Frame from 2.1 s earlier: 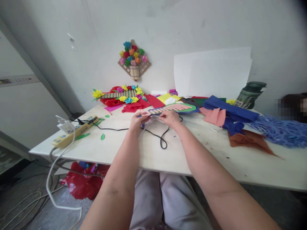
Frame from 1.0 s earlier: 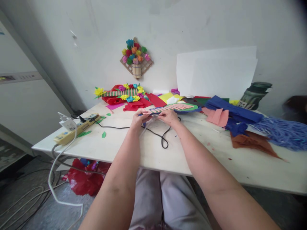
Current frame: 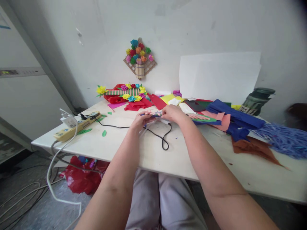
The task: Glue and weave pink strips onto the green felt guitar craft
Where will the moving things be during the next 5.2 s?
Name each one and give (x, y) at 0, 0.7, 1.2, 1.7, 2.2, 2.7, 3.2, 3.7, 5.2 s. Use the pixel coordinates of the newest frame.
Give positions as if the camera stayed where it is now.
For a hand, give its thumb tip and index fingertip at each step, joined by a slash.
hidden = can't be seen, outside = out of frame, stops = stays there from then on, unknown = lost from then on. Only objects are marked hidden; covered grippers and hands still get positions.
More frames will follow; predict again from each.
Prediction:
green felt guitar craft with pink woven strips: (188, 116) (182, 113) (182, 113) (181, 113) (179, 112) (180, 111) (180, 112) (179, 112) (178, 112)

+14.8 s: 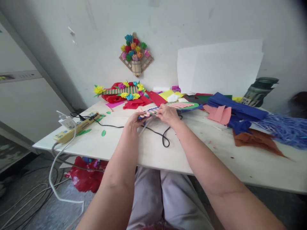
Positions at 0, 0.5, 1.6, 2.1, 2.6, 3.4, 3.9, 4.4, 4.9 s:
green felt guitar craft with pink woven strips: (171, 106) (171, 105) (171, 106) (171, 105) (169, 104) (165, 99) (175, 94) (180, 95) (184, 97)
small black-handled scissors: (180, 116) (183, 116) hidden (185, 116) (184, 115) (178, 122) (177, 120) (176, 119) (174, 118)
right hand: (157, 115)/(158, 115) (159, 114)/(160, 114) (162, 115)/(162, 115) (161, 114)/(162, 114) (162, 114)/(162, 114) (163, 109)/(165, 111) (169, 99)/(169, 105) (171, 99)/(170, 103) (175, 98)/(174, 100)

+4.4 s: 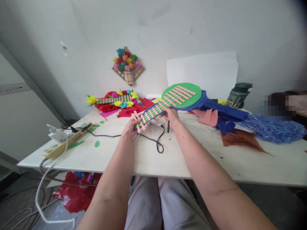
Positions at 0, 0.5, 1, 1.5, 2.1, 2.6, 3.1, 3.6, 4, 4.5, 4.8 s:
green felt guitar craft with pink woven strips: (170, 102) (174, 104) (170, 108) (166, 114) (163, 115) stops
small black-handled scissors: (168, 125) (166, 124) (163, 126) (162, 129) (167, 125) (172, 122) stops
left hand: (141, 119)/(142, 115) (138, 117)/(141, 112) (147, 113)/(142, 109) (144, 111)/(141, 111) (141, 113)/(139, 113) stops
right hand: (162, 106)/(162, 110) (166, 105)/(165, 107) (162, 108)/(162, 109) (158, 111)/(157, 116) (150, 116)/(149, 117) (153, 116)/(151, 115) (152, 118)/(152, 119) stops

